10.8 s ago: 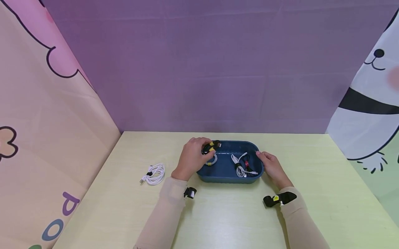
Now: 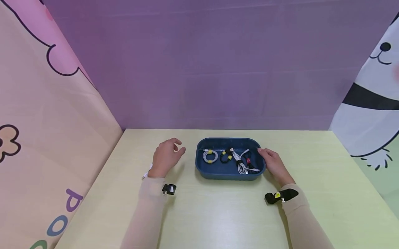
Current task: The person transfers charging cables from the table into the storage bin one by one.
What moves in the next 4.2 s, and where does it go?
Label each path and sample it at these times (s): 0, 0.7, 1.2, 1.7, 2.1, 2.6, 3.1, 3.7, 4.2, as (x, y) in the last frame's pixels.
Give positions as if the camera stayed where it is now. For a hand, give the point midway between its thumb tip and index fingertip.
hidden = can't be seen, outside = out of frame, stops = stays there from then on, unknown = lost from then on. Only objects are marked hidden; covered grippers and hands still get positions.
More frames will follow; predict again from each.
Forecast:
white coiled cable with black tie: (150, 171) (150, 171) (159, 170) (161, 169) (161, 168) (165, 163) (168, 160) (170, 158) (172, 157)
left hand: (178, 145) (164, 158) (161, 164) (160, 167) (160, 167) (164, 162) (166, 158) (169, 156) (170, 155)

